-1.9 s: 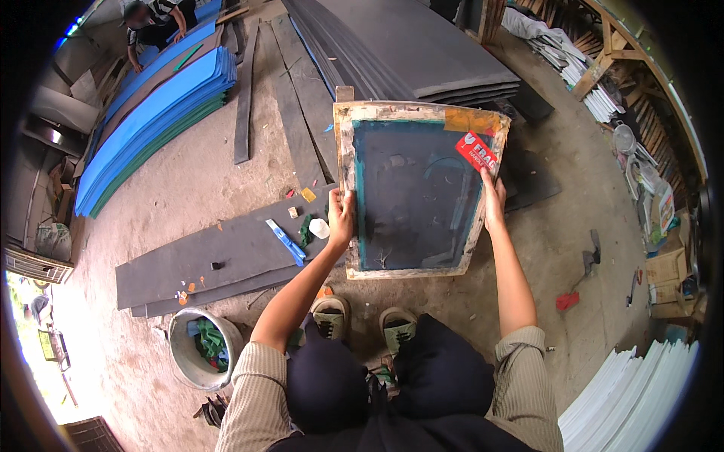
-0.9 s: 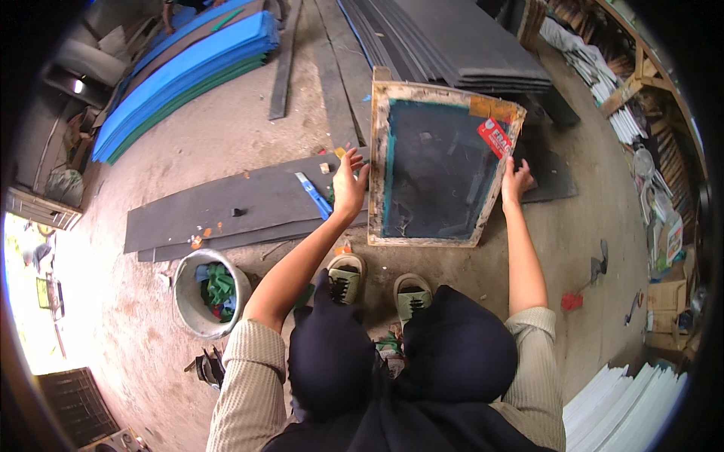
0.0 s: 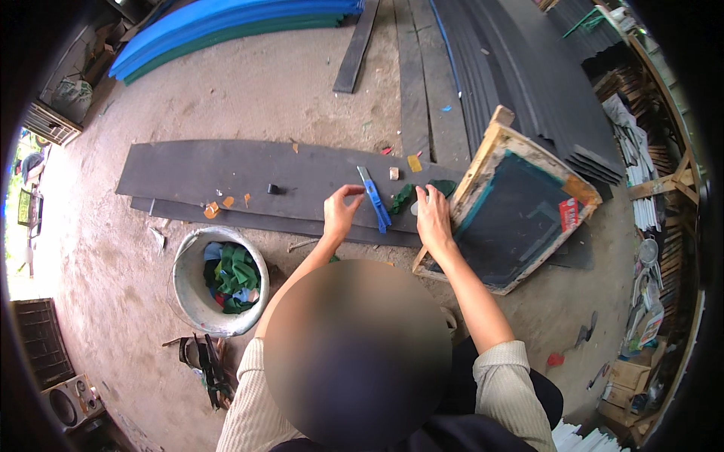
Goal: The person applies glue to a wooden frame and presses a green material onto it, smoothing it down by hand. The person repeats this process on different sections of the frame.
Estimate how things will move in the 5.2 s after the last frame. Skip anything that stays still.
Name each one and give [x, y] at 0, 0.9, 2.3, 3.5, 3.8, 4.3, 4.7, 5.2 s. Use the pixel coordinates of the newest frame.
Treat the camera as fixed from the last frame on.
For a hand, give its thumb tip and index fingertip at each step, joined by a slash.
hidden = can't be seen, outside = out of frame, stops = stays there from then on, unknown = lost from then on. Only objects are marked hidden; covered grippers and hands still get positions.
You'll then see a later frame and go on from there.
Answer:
small white plastic bottle: [416, 208] [352, 189] [346, 186] stops
dark green cloth scrap: [442, 188] [444, 188] [572, 227] [494, 190] hidden hidden hidden [477, 220]
left hand: [364, 199]/[362, 190] [355, 199]/[348, 181] [455, 171]/[449, 158] [446, 165]/[442, 157] [455, 168]/[459, 159] [429, 202]/[436, 204] [426, 219]/[429, 211] [419, 214]/[425, 213]
right hand: [427, 210]/[422, 190] [421, 198]/[434, 184] [574, 222]/[578, 224] [452, 216]/[471, 179] [458, 214]/[480, 185] [462, 197]/[488, 169] [469, 229]/[477, 200] [472, 249]/[480, 225]

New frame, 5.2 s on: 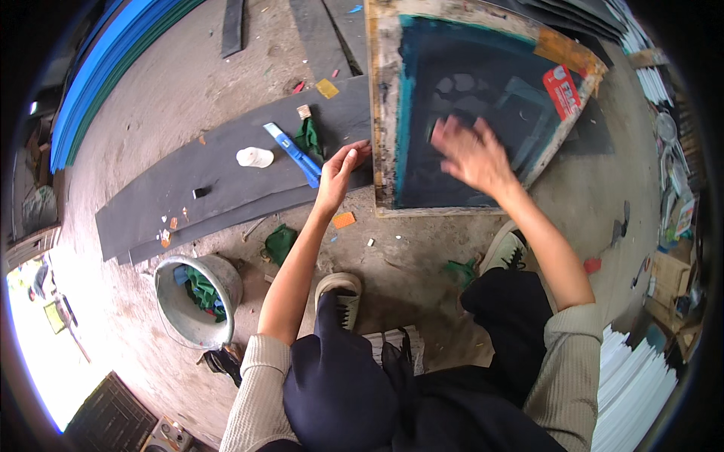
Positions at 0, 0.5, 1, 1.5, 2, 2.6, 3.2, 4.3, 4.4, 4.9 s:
wooden screen-printing frame: [473, 113] [455, 111] [439, 105] [455, 105] [458, 102] [458, 104] [448, 99] [460, 117] stops
left hand: [354, 148]/[366, 142] [362, 117]/[371, 115] [352, 116]/[362, 122] [366, 48]/[364, 57] [363, 45]/[358, 55] [358, 44]/[356, 52] [348, 48]/[349, 61] [380, 57]/[362, 49] [388, 59]/[369, 50] [377, 62]/[363, 60]
right hand: [444, 168]/[440, 135] [495, 162]/[515, 183] [452, 139]/[486, 160] [457, 154]/[492, 172] [469, 175]/[502, 185] [482, 173]/[513, 193] [484, 142]/[524, 151] [414, 149]/[431, 109] [429, 194]/[425, 165] [427, 158]/[463, 131]

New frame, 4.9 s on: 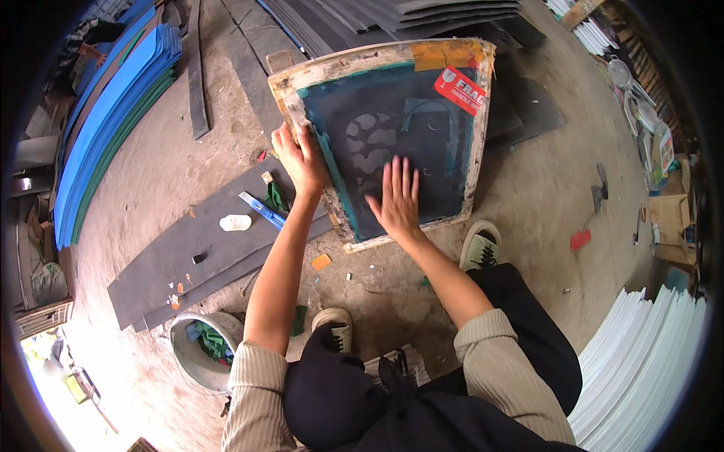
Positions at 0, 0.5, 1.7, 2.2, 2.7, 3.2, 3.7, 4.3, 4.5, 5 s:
dark green cloth scrap: hidden hidden hidden hidden [460, 85] [448, 259] [286, 214] [272, 231] [298, 229] [297, 223]
left hand: [301, 127]/[295, 127] [298, 129]/[294, 127] [323, 139]/[288, 133] [331, 144]/[299, 133] [305, 158]/[290, 141] [403, 254]/[386, 210] [278, 205]/[283, 195] [259, 236]/[259, 232] [256, 243]/[240, 239] [260, 229]/[243, 219]
right hand: [371, 191]/[393, 159] [348, 199]/[352, 161] [412, 203]/[445, 203] [437, 178]/[466, 183] [467, 74]/[463, 63] [466, 238]/[458, 213] [344, 167]/[347, 156] [267, 230]/[272, 219] [291, 228]/[293, 222] [293, 220]/[293, 214]

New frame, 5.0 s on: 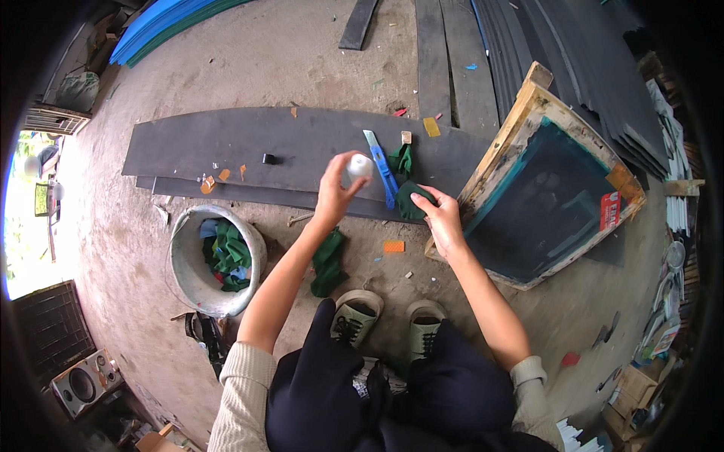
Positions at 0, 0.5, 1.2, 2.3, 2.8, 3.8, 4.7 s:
wooden screen-printing frame: [543, 192] [543, 192] [543, 192] [537, 198] [529, 199] stops
small white plastic bottle: [359, 168] [390, 212] [352, 170] [354, 163] stops
dark green cloth scrap: [412, 200] [415, 218] [473, 207] hidden hidden hidden hidden
left hand: [370, 178]/[361, 156] [390, 224]/[397, 197] [365, 178]/[360, 157] [475, 182]/[470, 150] [469, 180]/[469, 156] [472, 181]/[468, 159] [464, 180]/[464, 154]
right hand: [413, 196]/[411, 189] [425, 209]/[413, 204] [496, 203]/[490, 199] [505, 199]/[515, 153] [512, 212]/[542, 176] [509, 216]/[518, 172] [523, 194]/[564, 170]

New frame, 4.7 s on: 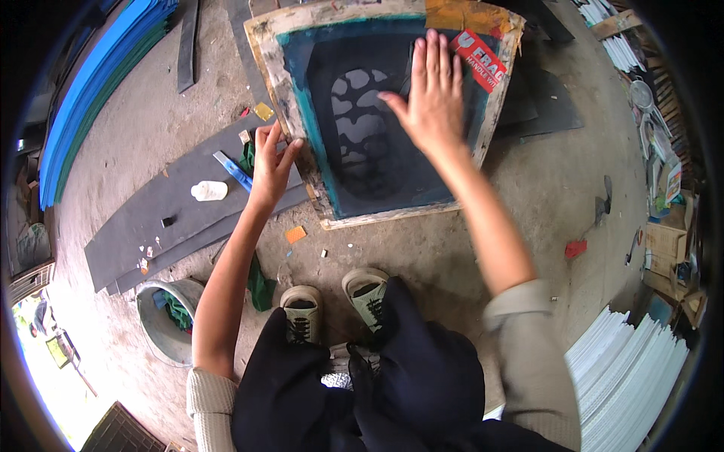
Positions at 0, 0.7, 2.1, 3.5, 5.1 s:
left hand: [301, 143]/[289, 119] [317, 172]/[304, 144] [313, 179]/[303, 154] stops
right hand: [371, 115]/[401, 59] [376, 222]/[345, 196] [381, 231]/[359, 199] [347, 154]/[331, 103] [342, 115]/[371, 60]

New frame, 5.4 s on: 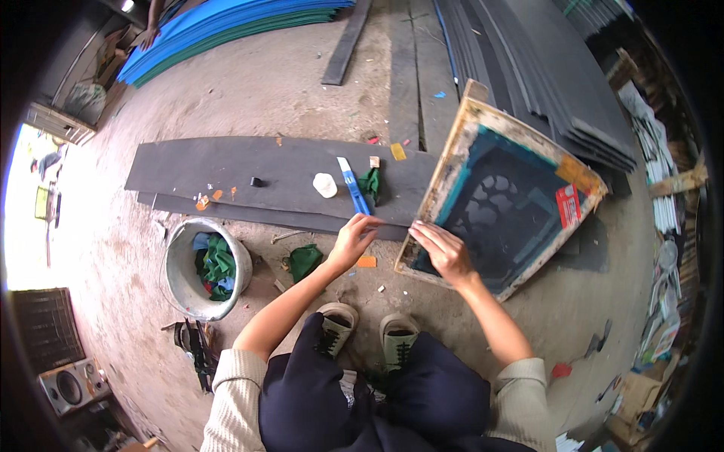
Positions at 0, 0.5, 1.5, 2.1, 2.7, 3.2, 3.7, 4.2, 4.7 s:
wooden screen-printing frame: [503, 203] [503, 203] [503, 203] [503, 203] [492, 212] stops
crumpled green cloth scrap: [370, 183] [377, 180] [488, 249] hidden hidden hidden hidden hidden hidden
left hand: [374, 233]/[380, 221] [325, 223]/[329, 217] [428, 242]/[424, 231] [430, 191]/[430, 174] [431, 189]/[428, 166] [433, 187]/[432, 189] [422, 206]/[422, 196] [414, 217]/[415, 213] [415, 201]/[423, 198]
right hand: [425, 241]/[413, 230] [378, 183]/[388, 175] [506, 252]/[506, 245] [440, 245]/[441, 208] [468, 209]/[506, 181] [452, 235]/[484, 208] [440, 259]/[463, 232] [430, 281]/[447, 256] [416, 281]/[423, 251]

